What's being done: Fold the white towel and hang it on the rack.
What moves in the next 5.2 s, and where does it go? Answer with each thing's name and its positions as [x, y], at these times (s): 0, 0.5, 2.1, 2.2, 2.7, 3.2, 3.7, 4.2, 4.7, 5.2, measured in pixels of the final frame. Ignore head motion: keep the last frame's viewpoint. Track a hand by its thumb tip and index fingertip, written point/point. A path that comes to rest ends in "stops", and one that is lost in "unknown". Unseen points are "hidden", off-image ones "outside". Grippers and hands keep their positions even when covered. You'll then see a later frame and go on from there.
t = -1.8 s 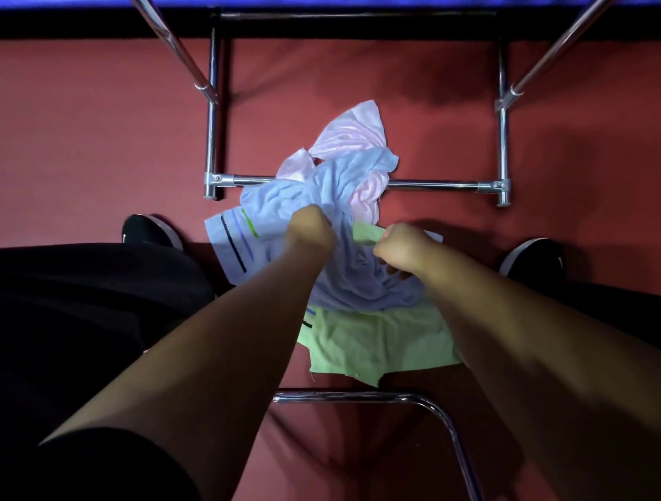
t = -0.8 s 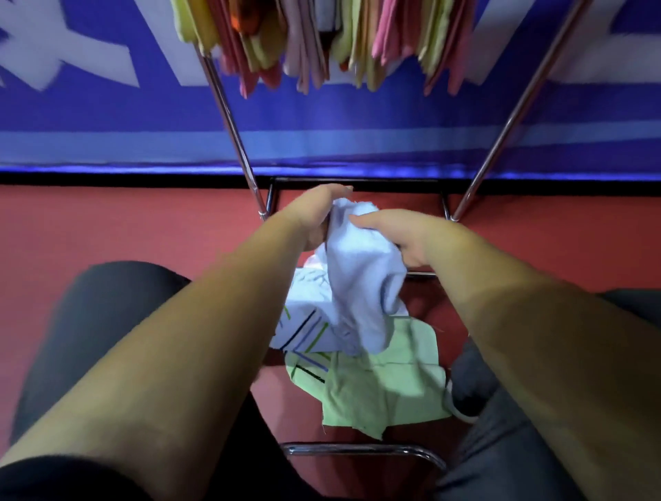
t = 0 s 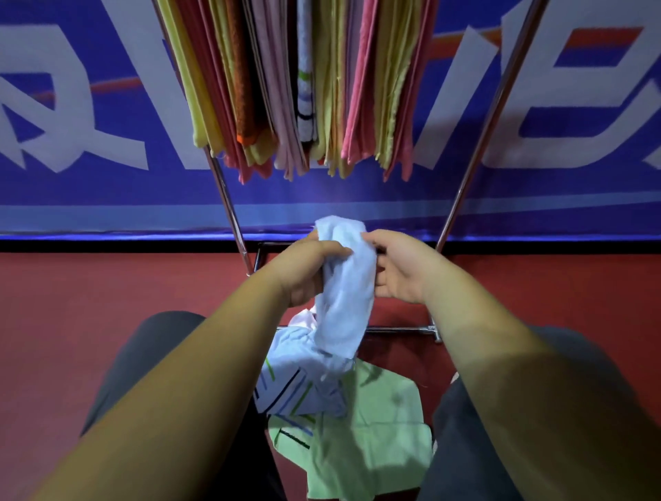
plain bluish-white towel: [346, 289] [343, 290] [348, 266] [349, 266] [338, 274] [337, 295] [335, 297] [337, 282] [337, 240] [350, 189]
left hand: [349, 257]/[358, 243] [355, 258]/[360, 257] [313, 240]/[281, 246] [314, 235]/[285, 247] [319, 236]/[316, 241] [321, 250]/[325, 250] [318, 246]/[325, 242] [322, 250]/[321, 250] [296, 160]/[302, 165] outside
right hand: [361, 242]/[349, 251] [353, 252]/[350, 254] [425, 199]/[423, 221] [423, 200]/[426, 219] [357, 218]/[353, 231] [336, 245]/[332, 258] [335, 259]/[321, 248] [349, 234]/[345, 240] [406, 147]/[397, 158] outside

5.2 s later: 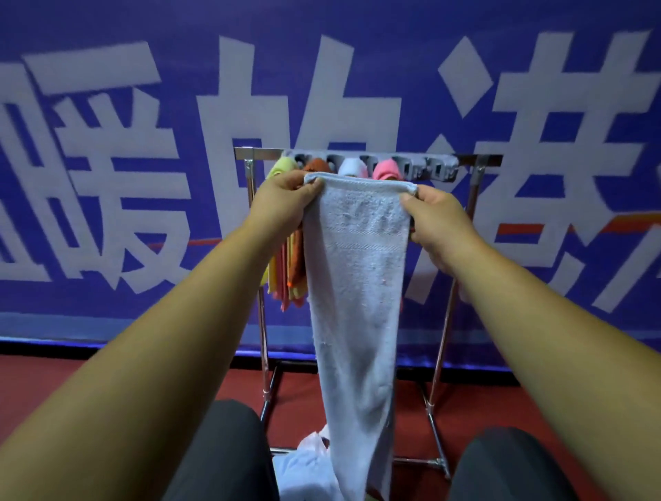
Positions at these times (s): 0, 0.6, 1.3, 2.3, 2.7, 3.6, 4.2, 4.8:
plain bluish-white towel: [356, 320] [347, 322] [352, 339] [348, 333] [348, 324] [347, 389] [359, 348] [361, 333]
left hand: [322, 179]/[327, 179] [321, 178]/[319, 186] [350, 206]/[356, 218] [351, 199]/[352, 204] [354, 162]/[355, 166] [343, 267]/[341, 282] [356, 389]/[350, 385] [337, 351]/[336, 356]
right hand: [400, 194]/[387, 194] [383, 201]/[373, 197] [366, 188]/[358, 208] [373, 173]/[356, 198] [352, 217]/[349, 231] [353, 300]/[348, 304] [375, 336]/[362, 336] [385, 337]/[377, 326]

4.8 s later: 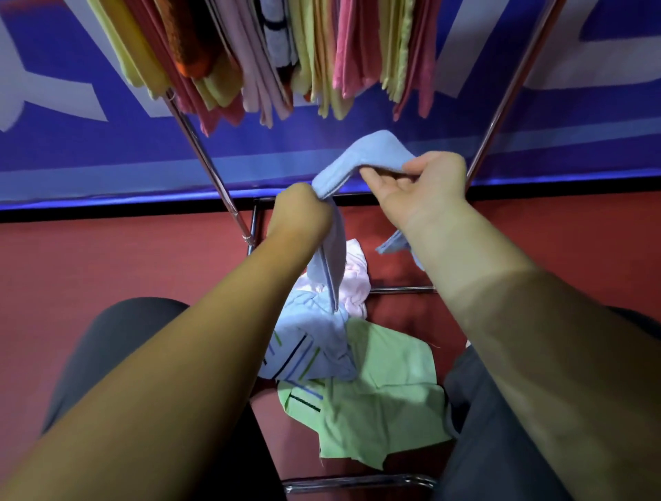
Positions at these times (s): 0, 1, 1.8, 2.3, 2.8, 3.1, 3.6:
plain bluish-white towel: [356, 165] [340, 235] hidden hidden hidden hidden outside
left hand: [318, 199]/[317, 205] [322, 187]/[316, 198] outside unknown
right hand: [400, 170]/[385, 149] [332, 214]/[343, 216] outside unknown

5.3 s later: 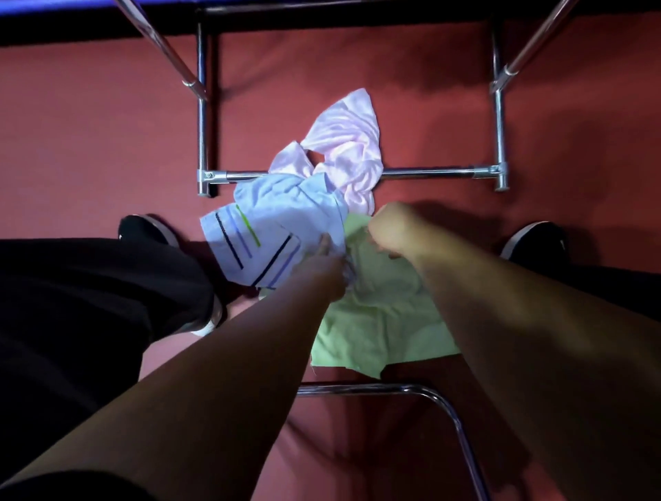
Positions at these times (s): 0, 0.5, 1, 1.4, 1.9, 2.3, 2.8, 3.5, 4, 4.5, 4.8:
bluish-white towel with stripes: [281, 229] [265, 218] [298, 220] hidden hidden hidden hidden [225, 92] hidden hidden hidden
left hand: [333, 285]/[343, 258] [340, 224]/[335, 215] [353, 102]/[326, 137] [316, 64]/[331, 20] outside outside outside outside outside outside outside
right hand: [372, 228]/[372, 230] [347, 249]/[344, 226] [365, 139]/[364, 132] outside unknown

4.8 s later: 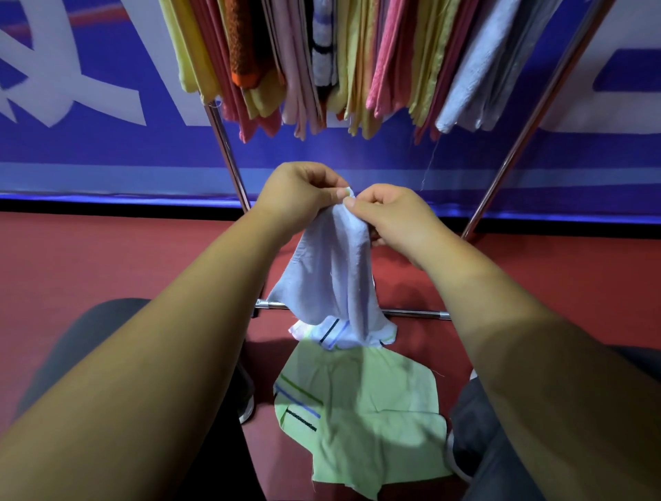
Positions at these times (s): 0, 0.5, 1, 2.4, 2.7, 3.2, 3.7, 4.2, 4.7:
bluish-white towel with stripes: [336, 271] [368, 249] [372, 256] [360, 289] [360, 288] [359, 283] [362, 282] [366, 281] [360, 279]
left hand: [345, 193]/[343, 194] [357, 192]/[337, 211] [344, 199]/[316, 221] [346, 220]/[351, 219] [350, 218]/[359, 210] [354, 221]/[361, 196] [359, 217]/[365, 200] [374, 205]/[371, 204] [373, 202]/[366, 201]
right hand: [345, 200]/[357, 215] [427, 162]/[423, 174] [462, 201]/[460, 197] [366, 224]/[364, 226] [369, 219]/[368, 226] [370, 214]/[365, 216] [379, 214]/[370, 212] [379, 207]/[378, 211] [379, 209]/[366, 208]

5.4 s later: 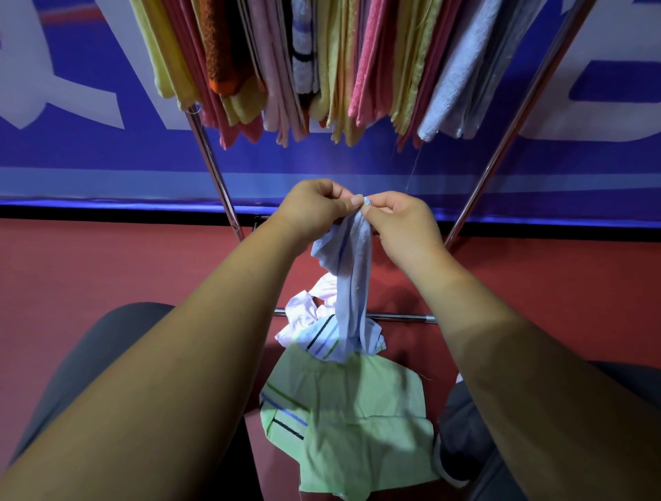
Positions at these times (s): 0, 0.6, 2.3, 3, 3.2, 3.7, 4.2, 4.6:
bluish-white towel with stripes: [349, 281] [365, 264] hidden [319, 164] [295, 188] [408, 145] [377, 125] [384, 219]
left hand: [358, 198]/[348, 209] [334, 210]/[312, 209] unknown
right hand: [366, 207]/[362, 206] [405, 183]/[390, 183] unknown

